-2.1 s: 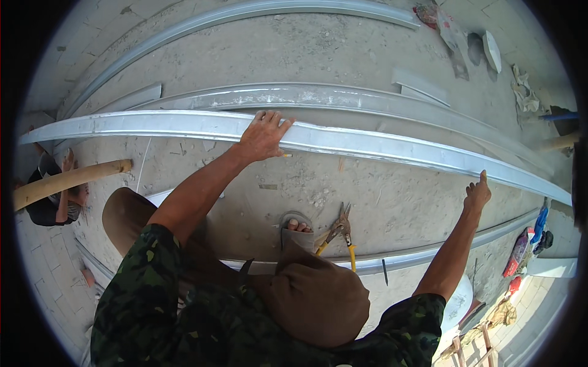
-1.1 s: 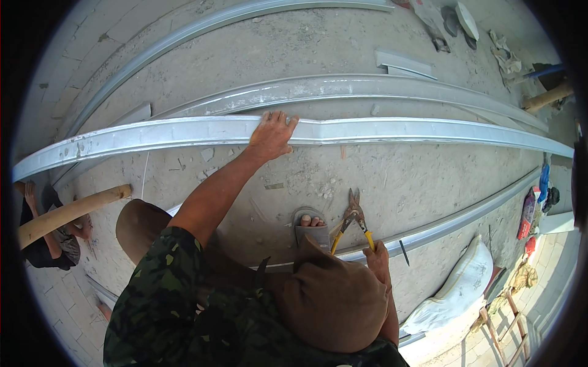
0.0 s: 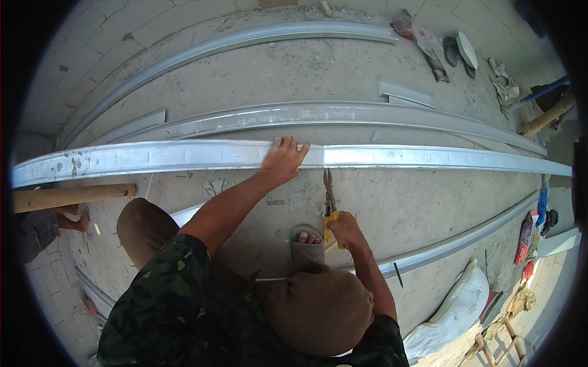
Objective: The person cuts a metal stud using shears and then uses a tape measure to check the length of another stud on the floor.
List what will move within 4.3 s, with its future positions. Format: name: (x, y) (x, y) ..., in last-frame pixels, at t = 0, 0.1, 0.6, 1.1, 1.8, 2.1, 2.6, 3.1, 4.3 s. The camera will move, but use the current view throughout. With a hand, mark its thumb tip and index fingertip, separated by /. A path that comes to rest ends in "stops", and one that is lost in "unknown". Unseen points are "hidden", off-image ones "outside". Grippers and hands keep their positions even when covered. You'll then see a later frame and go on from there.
yellow-handled metal shears: (330, 206) (332, 205) (327, 199) (314, 197) (312, 194) (311, 192) (303, 191) (302, 188) (297, 185)
left hand: (296, 170)/(305, 145) (296, 172)/(305, 146) (296, 173)/(302, 147) (296, 173)/(302, 148) (296, 173)/(303, 148) (297, 173)/(303, 147) (300, 172)/(304, 147) (324, 194)/(332, 210) (330, 202)/(330, 210)
right hand: (330, 224)/(334, 225) (330, 223)/(335, 225) (330, 225)/(336, 228) (331, 225)/(338, 229) (331, 221)/(334, 225) (326, 215)/(332, 219) (323, 212)/(326, 217) (325, 214)/(324, 217) (317, 226)/(325, 220)

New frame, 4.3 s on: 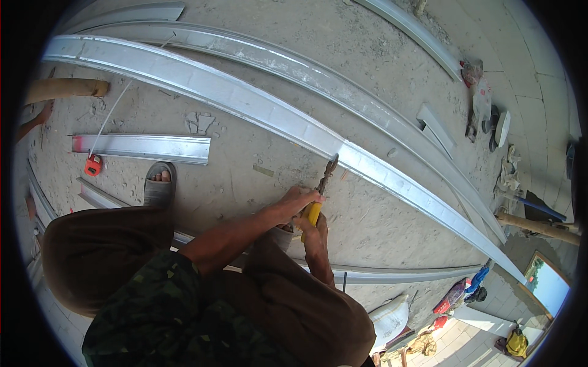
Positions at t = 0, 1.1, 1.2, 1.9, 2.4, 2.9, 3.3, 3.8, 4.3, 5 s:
left hand: (321, 197)/(316, 203) (316, 197)/(309, 204) (317, 197)/(309, 202) (321, 209)/(313, 206) (322, 217)/(316, 214) (321, 217)/(314, 211) (321, 220)/(317, 212) (319, 220)/(314, 216) (319, 221)/(312, 220) (313, 189)/(327, 209)

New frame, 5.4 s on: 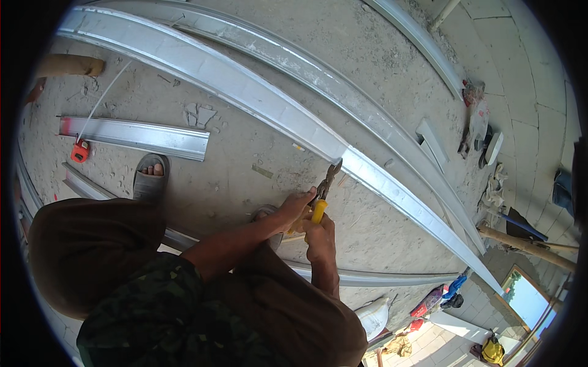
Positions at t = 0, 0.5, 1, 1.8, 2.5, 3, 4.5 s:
yellow-handled metal shears: (322, 194) (322, 191) (332, 176) (327, 172) (326, 174) (323, 177) (317, 191)
left hand: (314, 188)/(318, 205) (306, 201)/(311, 213) (320, 181)/(322, 187) (324, 187)/(321, 192) (326, 207)/(322, 204) (323, 208)/(321, 204) (227, 125)/(197, 129)
right hand: (306, 225)/(305, 216) (303, 215)/(301, 209) (312, 194)/(312, 194) (300, 197)/(313, 192) (296, 205)/(306, 197) (295, 204)/(315, 195) (298, 212)/(306, 202)

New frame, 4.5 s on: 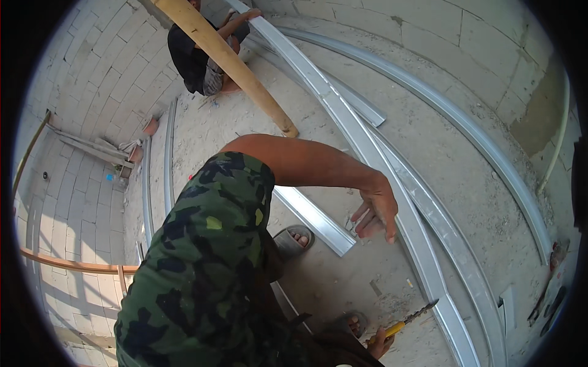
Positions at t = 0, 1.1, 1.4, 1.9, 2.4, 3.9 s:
long silver metal stud: (435, 290) (446, 289) (447, 290) (450, 295) (455, 292) (439, 301)
yellow-handled metal shears: (404, 322) (414, 325) (412, 327) (419, 328) (420, 326) (411, 327)
left hand: (386, 245)/(361, 235) (311, 68)/(315, 64) (306, 44)/(312, 42) (296, 32)/(303, 32) (290, 32)/(301, 30) (277, 20)/(286, 20)
right hand: (382, 330)/(390, 328) (380, 335)/(396, 335) (380, 336)/(395, 335) (394, 342)/(401, 335) (401, 336)/(408, 335) (390, 337)/(399, 335)

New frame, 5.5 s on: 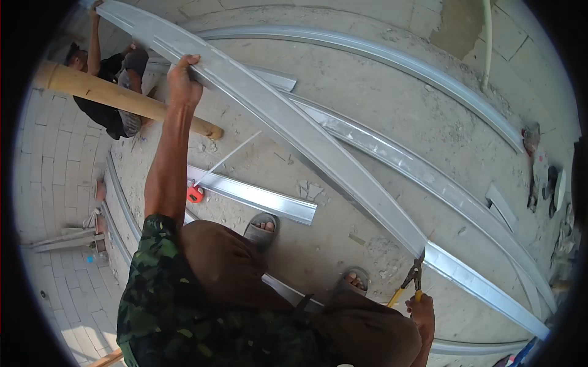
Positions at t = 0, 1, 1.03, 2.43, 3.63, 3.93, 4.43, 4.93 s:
long silver metal stud: (415, 244) (418, 250) (418, 251) (414, 257) stops
yellow-handled metal shears: (413, 277) (410, 287) (411, 288) (401, 355) (565, 249) (536, 133) (498, 53) (450, 35)
left hand: (200, 56)/(199, 52) (183, 81)/(187, 74) (185, 81)/(189, 74) (187, 130)/(192, 130) (161, 296)/(168, 293) (165, 329)/(174, 328) outside (512, 158)/(498, 179)
right hand: (412, 304)/(415, 304) (395, 306)/(398, 310) (398, 309)/(403, 312) outside unknown

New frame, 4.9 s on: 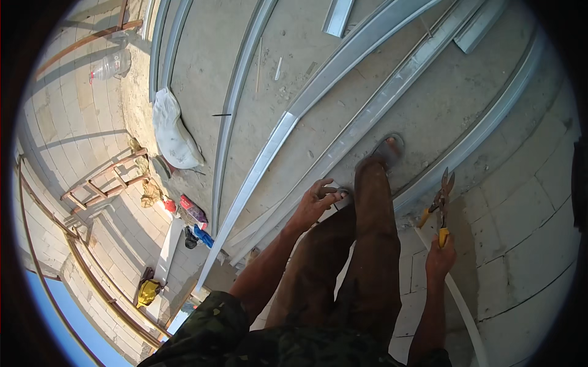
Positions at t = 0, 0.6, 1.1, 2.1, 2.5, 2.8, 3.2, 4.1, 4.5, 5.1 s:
long silver metal stud: (296, 110) (296, 110) (296, 110) (292, 112) (291, 115) (291, 119) (289, 123) (292, 123) (293, 127) (289, 128)
yellow-handled metal shears: (440, 205) (333, 216) (333, 198) (324, 148) (327, 142) (330, 136) (335, 134) (327, 137) (325, 147) (326, 139)
left hand: (336, 194)/(332, 180) (321, 223)/(331, 225) (316, 198)/(338, 197) (273, 146)/(276, 138) (269, 147)/(272, 141) (266, 153)/(272, 144) (264, 157)/(270, 149) (267, 157)/(272, 150) (267, 161)/(271, 152) (265, 163)/(268, 153)
right hand: (434, 237)/(440, 237) (338, 257)/(342, 254) (330, 229)/(332, 227) (332, 171)/(334, 168) (335, 164)/(341, 160) (344, 157)/(348, 153) (349, 157)/(350, 151) (342, 160)/(340, 152) (341, 167)/(340, 159) (341, 162)/(340, 151)

